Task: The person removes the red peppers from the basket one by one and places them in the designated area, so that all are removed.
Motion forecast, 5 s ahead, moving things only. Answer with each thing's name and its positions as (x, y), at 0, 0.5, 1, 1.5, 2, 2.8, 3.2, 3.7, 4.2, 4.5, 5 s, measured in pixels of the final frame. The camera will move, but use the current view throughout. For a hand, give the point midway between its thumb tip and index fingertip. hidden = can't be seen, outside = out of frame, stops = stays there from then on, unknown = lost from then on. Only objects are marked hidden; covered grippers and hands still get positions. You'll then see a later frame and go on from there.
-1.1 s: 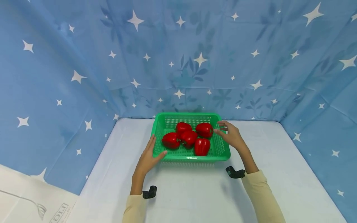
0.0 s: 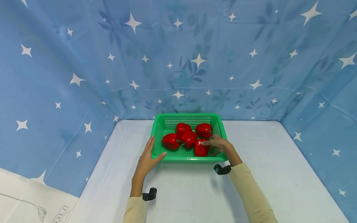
red bell pepper: (201, 148) (201, 149) (201, 149) (202, 148) (203, 147) (219, 126) (240, 122) (242, 131) (241, 134) stops
right hand: (207, 143) (205, 145) (205, 146) (205, 146) (206, 144) (224, 123) (247, 121) (250, 131) (248, 135) stops

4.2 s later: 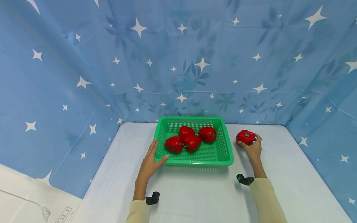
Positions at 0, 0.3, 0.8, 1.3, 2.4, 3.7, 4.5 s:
right hand: (252, 139) (250, 139) (250, 139) (250, 139) (261, 132) (221, 119) (210, 126)

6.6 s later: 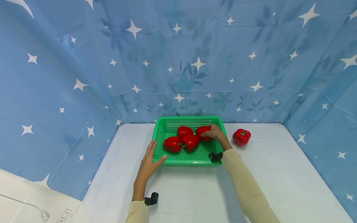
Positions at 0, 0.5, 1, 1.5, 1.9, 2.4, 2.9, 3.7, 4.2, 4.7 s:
red bell pepper: (204, 134) (204, 133) (205, 129) (207, 123) (208, 122) (212, 122) (218, 120) (235, 115) (253, 115) (266, 122)
right hand: (208, 131) (209, 131) (210, 125) (212, 118) (213, 118) (216, 118) (221, 115) (241, 112) (259, 112) (273, 120)

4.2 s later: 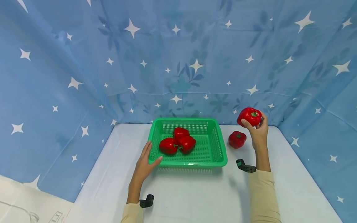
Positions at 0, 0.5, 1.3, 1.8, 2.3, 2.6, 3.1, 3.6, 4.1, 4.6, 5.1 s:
red bell pepper: (249, 117) (262, 125) (259, 141) (255, 143) stops
right hand: (255, 115) (269, 122) (266, 139) (261, 142) (260, 141) (260, 142) (261, 142) (262, 143) (272, 141) (276, 127) (243, 117)

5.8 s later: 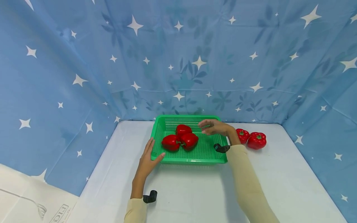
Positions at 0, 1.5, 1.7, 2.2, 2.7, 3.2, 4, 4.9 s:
red bell pepper: (189, 141) (189, 142) (189, 142) (189, 142) (189, 143) (191, 142) (195, 130) (202, 117)
right hand: (204, 129) (192, 139) (192, 139) (192, 141) (192, 141) (193, 139) (199, 127) (208, 116)

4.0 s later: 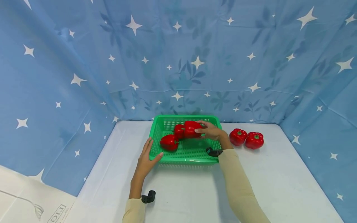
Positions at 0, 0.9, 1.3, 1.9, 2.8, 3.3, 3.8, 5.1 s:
red bell pepper: (193, 129) (201, 117) (199, 118) (204, 115) (206, 117) (211, 117) (221, 119) (240, 146)
right hand: (197, 127) (206, 116) (205, 117) (209, 114) (211, 116) (216, 116) (226, 119) (245, 147)

